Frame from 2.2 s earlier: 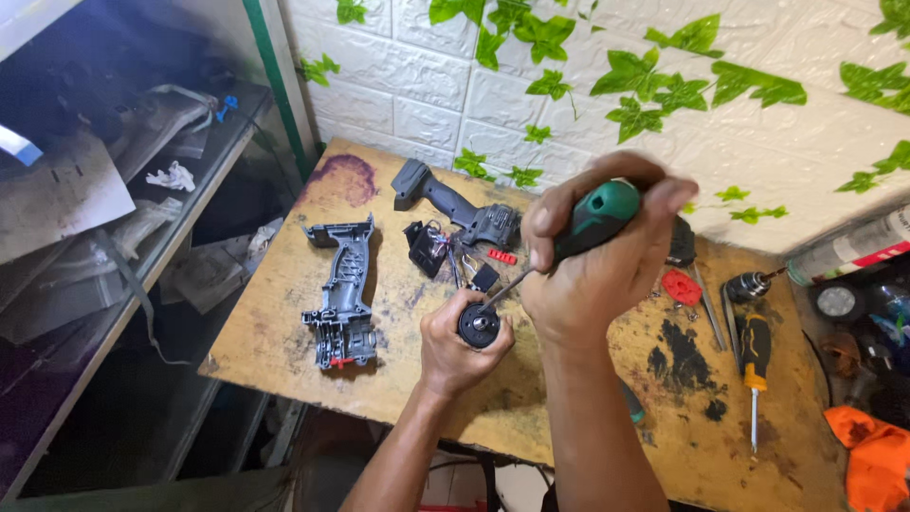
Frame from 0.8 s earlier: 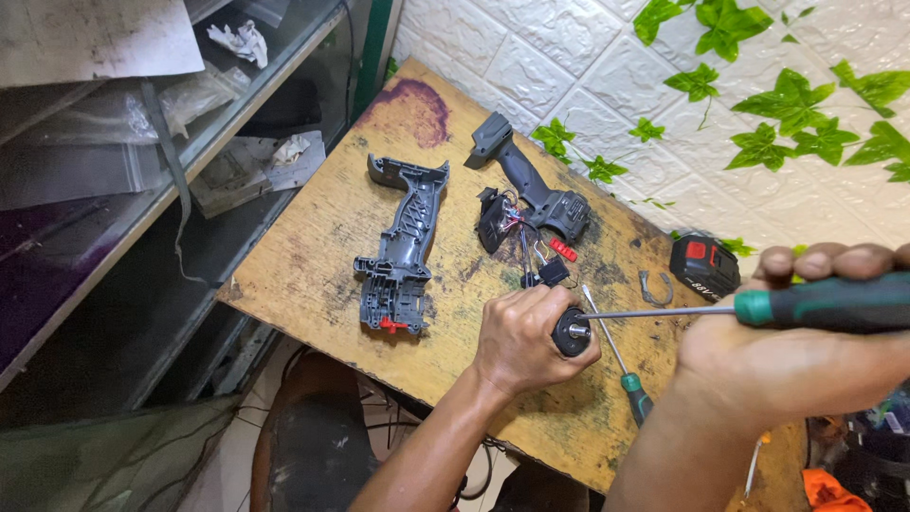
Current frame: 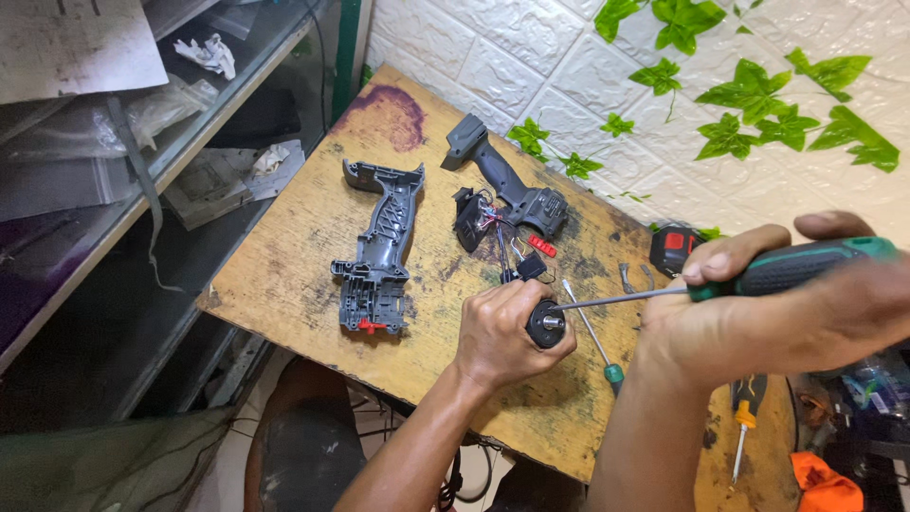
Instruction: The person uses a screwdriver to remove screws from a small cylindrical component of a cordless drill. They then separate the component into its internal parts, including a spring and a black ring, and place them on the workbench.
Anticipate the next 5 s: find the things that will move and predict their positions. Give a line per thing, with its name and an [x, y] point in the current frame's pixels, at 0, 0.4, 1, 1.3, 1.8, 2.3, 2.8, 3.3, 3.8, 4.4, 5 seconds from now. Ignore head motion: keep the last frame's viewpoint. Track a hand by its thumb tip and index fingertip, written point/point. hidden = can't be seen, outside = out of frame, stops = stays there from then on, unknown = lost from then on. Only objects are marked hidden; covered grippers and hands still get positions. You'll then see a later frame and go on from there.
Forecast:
green and black Phillips screwdriver: [725, 283] [730, 284] [749, 297] [769, 299] [621, 318] [584, 300] [592, 287] [630, 301] [819, 344] [844, 374] [829, 366]
right hand: [894, 278]/[845, 264] outside/[859, 237] outside/[848, 262] outside/[874, 231] [571, 317]/[589, 317] [551, 308]/[578, 324] [566, 300]/[573, 301] [609, 315]/[626, 318] outside/[838, 297] outside/[851, 349] outside/[859, 337]

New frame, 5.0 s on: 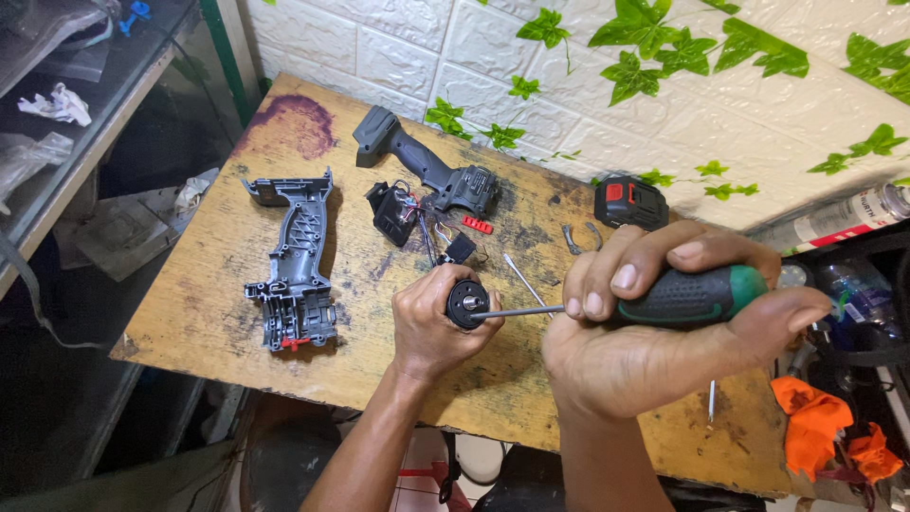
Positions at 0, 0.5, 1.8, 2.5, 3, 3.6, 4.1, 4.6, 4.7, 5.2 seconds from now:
green and black Phillips screwdriver: [647, 300] [609, 302] [597, 305] [595, 308] [599, 302] [601, 322] [596, 288] [609, 291] [609, 293] [608, 298]
right hand: [807, 315]/[683, 263] [748, 304]/[680, 257] [731, 310]/[731, 265] [695, 302]/[735, 281] [759, 324]/[732, 264] [745, 342]/[749, 310] [693, 279]/[742, 243] [729, 291]/[752, 241] [738, 299]/[765, 252] [744, 312]/[768, 270]

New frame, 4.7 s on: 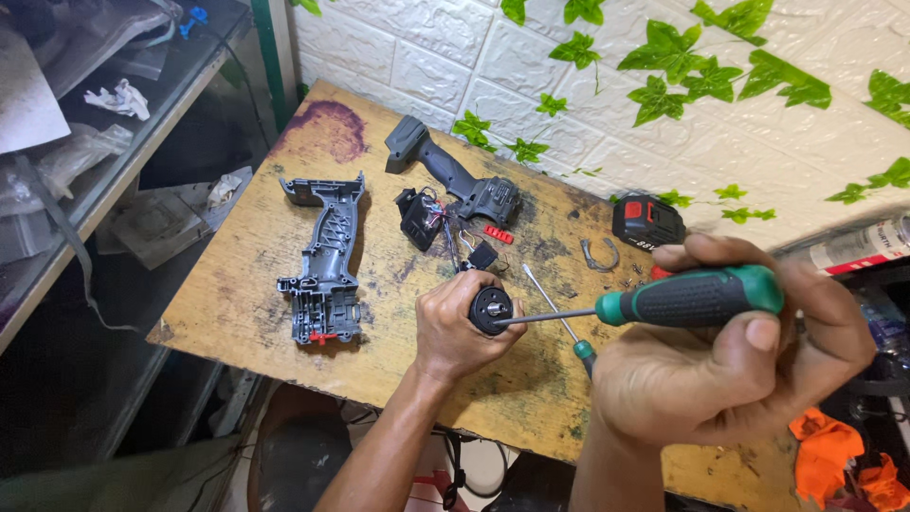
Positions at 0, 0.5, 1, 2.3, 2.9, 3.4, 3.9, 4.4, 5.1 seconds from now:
right hand: [768, 315]/[794, 273] [776, 327]/[796, 290] [722, 311]/[774, 274] [747, 283]/[772, 255] [734, 290]/[779, 258] [757, 288]/[778, 253] [765, 298]/[775, 256] [706, 276]/[767, 264] [732, 293]/[782, 274]

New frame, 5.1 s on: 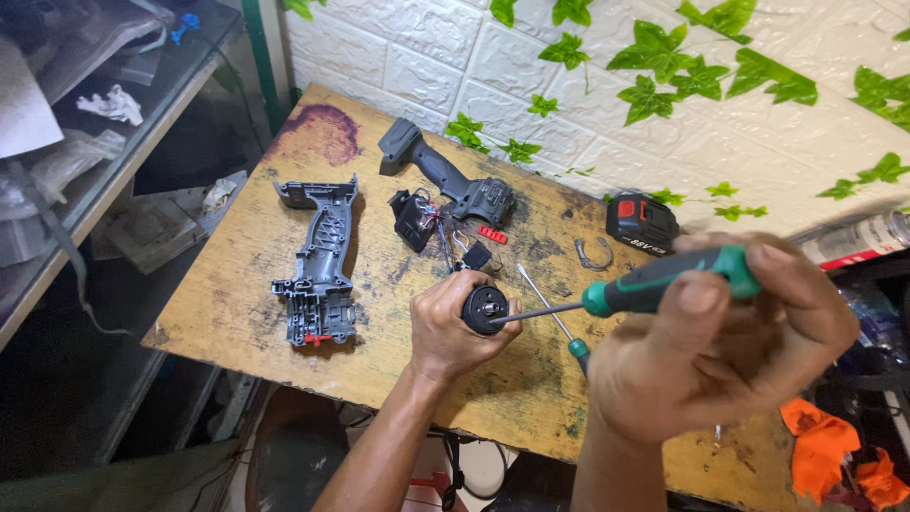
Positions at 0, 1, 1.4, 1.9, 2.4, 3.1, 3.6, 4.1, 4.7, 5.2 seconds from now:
right hand: [712, 285]/[760, 266] [715, 294]/[760, 264] [727, 283]/[766, 265] [762, 302]/[775, 261] [731, 291]/[768, 275] [704, 281]/[763, 269] [750, 305]/[786, 253] [700, 277]/[769, 255] [763, 305]/[770, 248] [765, 299]/[774, 251]

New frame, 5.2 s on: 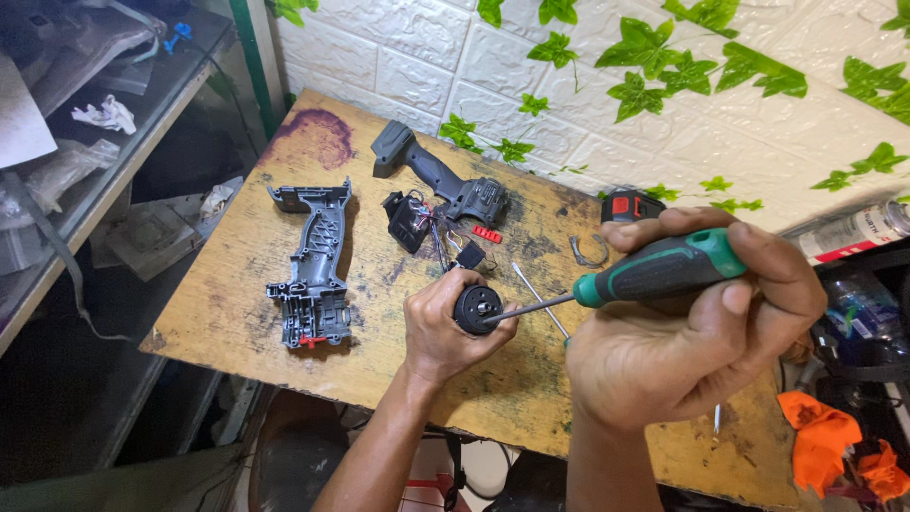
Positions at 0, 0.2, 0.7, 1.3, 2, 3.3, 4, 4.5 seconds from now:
green and black Phillips screwdriver: [614, 283] [627, 292] [533, 322] [613, 285] [616, 309] [616, 373] stops
black ring cap: [478, 310] [477, 310] [480, 308] [567, 270] [594, 296] stops
green and black flathead screwdriver: [564, 336] [564, 336] [564, 336] [564, 336] [564, 336] [535, 354] [538, 392] [538, 392]
left hand: [515, 307]/[483, 296] [516, 305]/[482, 296] [509, 308]/[480, 285] [511, 306]/[485, 292] [513, 309]/[485, 288] [493, 333]/[469, 254] [485, 337]/[467, 261] [480, 333]/[466, 255]
right hand: [734, 289]/[745, 241] [747, 300]/[761, 266] [478, 350]/[477, 285] [562, 296]/[564, 247] [589, 312]/[598, 279] [526, 360]/[530, 342] [462, 336]/[487, 275] [468, 327]/[491, 271]

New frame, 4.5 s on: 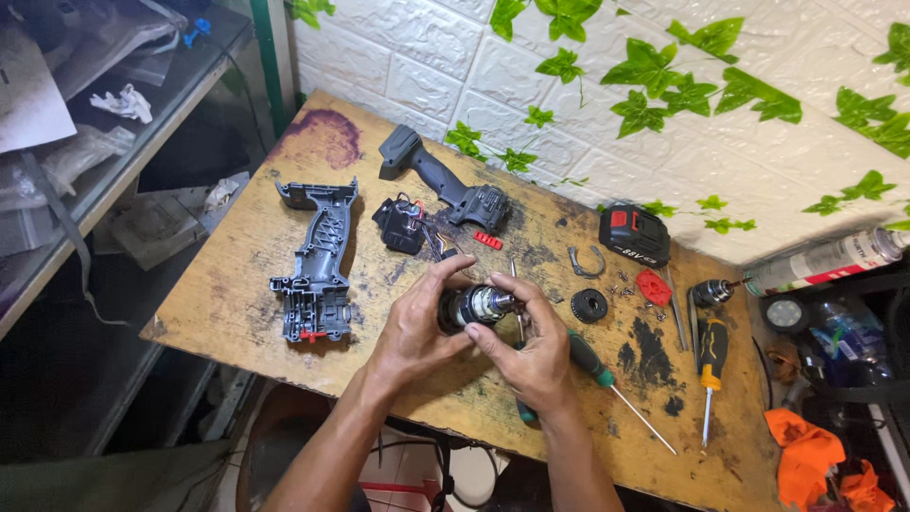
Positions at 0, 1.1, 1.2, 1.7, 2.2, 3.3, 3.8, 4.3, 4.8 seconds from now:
cylindrical drill motor and gearbox: [472, 306] [497, 317] [496, 319] [492, 324] [496, 331] [496, 333] [496, 331] stops
black trigger switch with wires: [400, 225] [417, 227] [416, 228] [424, 227] stops
left hand: [481, 335]/[472, 257] [479, 320]/[473, 304] [476, 320]/[471, 307] [465, 347]/[470, 305] [483, 336]/[471, 316] [480, 337]/[471, 316] [484, 345]/[472, 318] [475, 350]/[473, 315] [474, 346]/[472, 308]
right hand: [471, 327]/[495, 274] [486, 330]/[491, 294] [484, 335]/[490, 295] [483, 346]/[491, 300] [480, 350]/[486, 309] [486, 355]/[498, 312] [488, 353]/[501, 307] [498, 351]/[510, 308] [513, 348]/[524, 307]

